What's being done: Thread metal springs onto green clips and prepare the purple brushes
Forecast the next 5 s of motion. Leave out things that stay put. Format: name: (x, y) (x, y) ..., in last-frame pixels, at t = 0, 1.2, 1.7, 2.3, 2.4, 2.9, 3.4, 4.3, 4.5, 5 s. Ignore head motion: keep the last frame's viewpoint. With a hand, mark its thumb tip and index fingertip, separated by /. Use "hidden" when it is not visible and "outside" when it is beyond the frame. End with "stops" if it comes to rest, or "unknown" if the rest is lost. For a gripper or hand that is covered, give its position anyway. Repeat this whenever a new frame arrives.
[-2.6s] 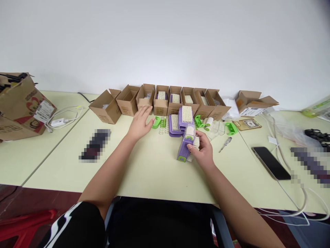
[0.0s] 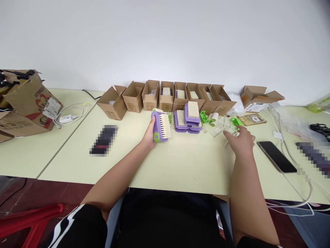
purple brush with cream bristles: (161, 127) (176, 129) (181, 134) (178, 133) (177, 132) (154, 109) (140, 104) (152, 110) (162, 117) (159, 118)
green U-shaped end cover: (156, 137) (186, 138) (190, 144) (191, 142) (192, 142) (193, 135) (161, 135) hidden hidden hidden
metal coil spring: hidden hidden hidden hidden hidden (171, 113) (170, 113) (169, 113) (173, 116) (182, 123)
white roller with green ends: (157, 112) hidden (164, 128) (163, 128) (162, 127) hidden hidden hidden (146, 117) (144, 118)
left hand: (155, 116)/(162, 117) (171, 130)/(174, 125) (175, 136)/(170, 124) (173, 131)/(169, 127) (172, 130)/(168, 126) (143, 111)/(149, 112) (127, 108)/(137, 108) (140, 110)/(146, 109) (153, 117)/(153, 113) (152, 117)/(150, 113)
right hand: (224, 131)/(236, 126) (185, 143)/(185, 130) (187, 145)/(186, 132) (189, 143)/(186, 137) (189, 143)/(187, 138) (191, 141)/(191, 133) (160, 141)/(160, 124) (179, 103)/(173, 100) (178, 122)/(177, 118) (189, 124)/(187, 125)

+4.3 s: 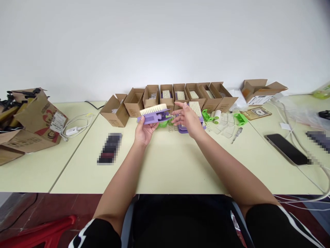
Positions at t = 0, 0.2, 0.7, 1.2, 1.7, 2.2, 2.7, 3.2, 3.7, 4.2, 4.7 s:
purple brush with cream bristles: (155, 114) (166, 121) (163, 121) (153, 123) (163, 148) (169, 154) (183, 141) (188, 152) (188, 152) (192, 149) (195, 153)
small green clip: hidden hidden (177, 120) (193, 152) hidden hidden hidden hidden hidden hidden hidden
metal coil spring: (172, 116) (176, 118) (186, 125) (194, 142) (188, 139) hidden hidden hidden hidden hidden hidden
white roller with green ends: hidden (150, 122) (147, 123) (158, 127) (170, 130) (179, 139) (190, 133) (190, 140) (190, 141) (194, 133) (204, 126)
left hand: (143, 116)/(149, 114) (156, 121)/(156, 118) (155, 121)/(153, 118) (135, 117)/(144, 116) (162, 127)/(170, 134) (175, 135)/(178, 138) (181, 135)/(186, 131) (182, 142)/(189, 134) (181, 145)/(188, 137) (190, 160)/(187, 136) (194, 167)/(193, 150)
right hand: (181, 106)/(174, 103) (181, 124)/(180, 120) (193, 125)/(191, 126) (191, 130)/(194, 133) (187, 141)/(188, 140) (180, 142)/(176, 140) (187, 139)/(185, 133) (189, 144)/(186, 138) (190, 145)/(187, 139) (196, 136)/(191, 133) (210, 126)/(199, 128)

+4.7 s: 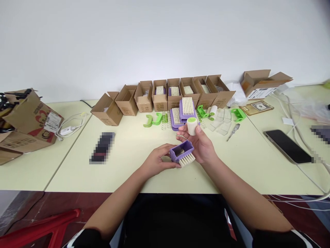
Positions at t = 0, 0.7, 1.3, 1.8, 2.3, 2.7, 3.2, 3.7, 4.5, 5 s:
purple brush with cream bristles: (183, 154) (168, 144) (133, 115) (137, 118) (141, 120) (137, 122) (142, 123) stops
metal coil spring: hidden (187, 141) (187, 141) (187, 141) (187, 141) (187, 141) (187, 141) (179, 138) (170, 138) hidden
white roller with green ends: (192, 125) (197, 120) (209, 112) (211, 114) (210, 115) stops
left hand: (180, 168)/(181, 150) (170, 151)/(161, 134) (133, 115)/(134, 112) unknown
right hand: (197, 125)/(187, 127) (199, 123)/(196, 117) (204, 118)/(205, 114) (207, 118)/(209, 114) (208, 118)/(211, 112) (207, 117)/(212, 110) (206, 119)/(204, 118) (179, 141)/(183, 141) (171, 141)/(172, 136) (167, 142)/(167, 146)

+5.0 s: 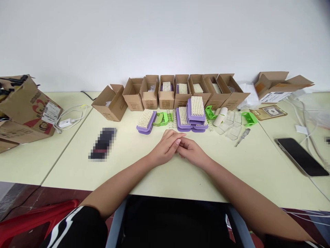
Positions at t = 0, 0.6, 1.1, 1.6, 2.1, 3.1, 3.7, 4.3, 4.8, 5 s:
small green clip: hidden (175, 139) (174, 139) (168, 135) (169, 135) (172, 139) stops
metal coil spring: hidden hidden hidden (187, 136) (186, 134) (190, 147) (188, 148) (187, 145) (185, 152) (184, 151)
small clear-handled screwdriver: (243, 136) (243, 136) (243, 136) (243, 136) (228, 136) (198, 136) (196, 138) (194, 141) stops
left hand: (179, 142)/(187, 134) (176, 136)/(178, 132) (178, 137)/(179, 132) (170, 130)/(173, 127) (169, 131)/(170, 129) (174, 133)/(179, 134) (173, 132)/(178, 133) (172, 132)/(178, 134) stops
right hand: (174, 145)/(173, 148) (179, 142)/(179, 143) (184, 140)/(183, 139) unknown

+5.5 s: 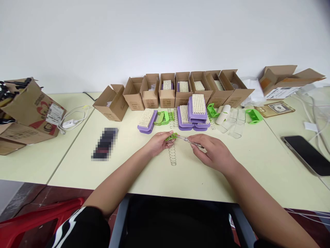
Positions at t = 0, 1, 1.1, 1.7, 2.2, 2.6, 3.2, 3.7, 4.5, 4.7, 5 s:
metal coil spring: (173, 154) (176, 150) (175, 150) (176, 151) (174, 149) (177, 149) (183, 153) (174, 151) (177, 150) (177, 152) (179, 155)

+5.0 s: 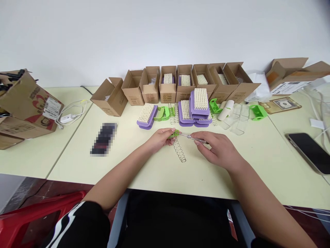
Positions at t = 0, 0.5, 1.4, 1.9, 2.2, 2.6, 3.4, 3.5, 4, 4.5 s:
small green clip: (174, 134) (177, 137) (174, 132) (174, 135) (172, 135) (171, 137) (172, 139) (172, 139) (169, 128) (176, 130)
metal coil spring: (179, 151) (184, 155) (185, 145) (177, 154) (171, 153) (172, 155) (176, 155) (171, 157) (183, 121) (192, 128)
small clear-handled screwdriver: (194, 138) (198, 139) (191, 139) (198, 135) (197, 134) (195, 135) (195, 135) (196, 134) (217, 124) (201, 137)
left hand: (177, 128)/(182, 134) (180, 132)/(180, 141) (175, 127)/(181, 131) (177, 129)/(183, 134) (174, 129)/(180, 134) (174, 132)/(181, 135) (175, 133)/(179, 138) (175, 133)/(180, 136) (168, 124)/(171, 120) (175, 129)/(178, 123)
right hand: (198, 143)/(192, 138) (202, 144)/(195, 139) (196, 145)/(189, 139) (201, 138)/(196, 134) (200, 137)/(196, 134) (198, 137)/(196, 134) (199, 137)/(196, 134) (199, 137)/(196, 134) (225, 122)/(220, 124) (202, 136)/(200, 136)

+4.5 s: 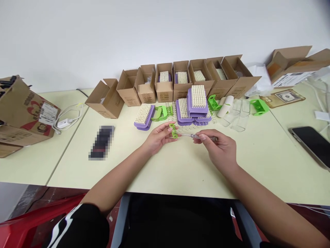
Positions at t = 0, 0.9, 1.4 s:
small clear-handled screwdriver: (200, 137) (198, 140) (193, 145)
right hand: (200, 137)/(198, 136) (196, 140)/(194, 141) (191, 148)/(190, 146)

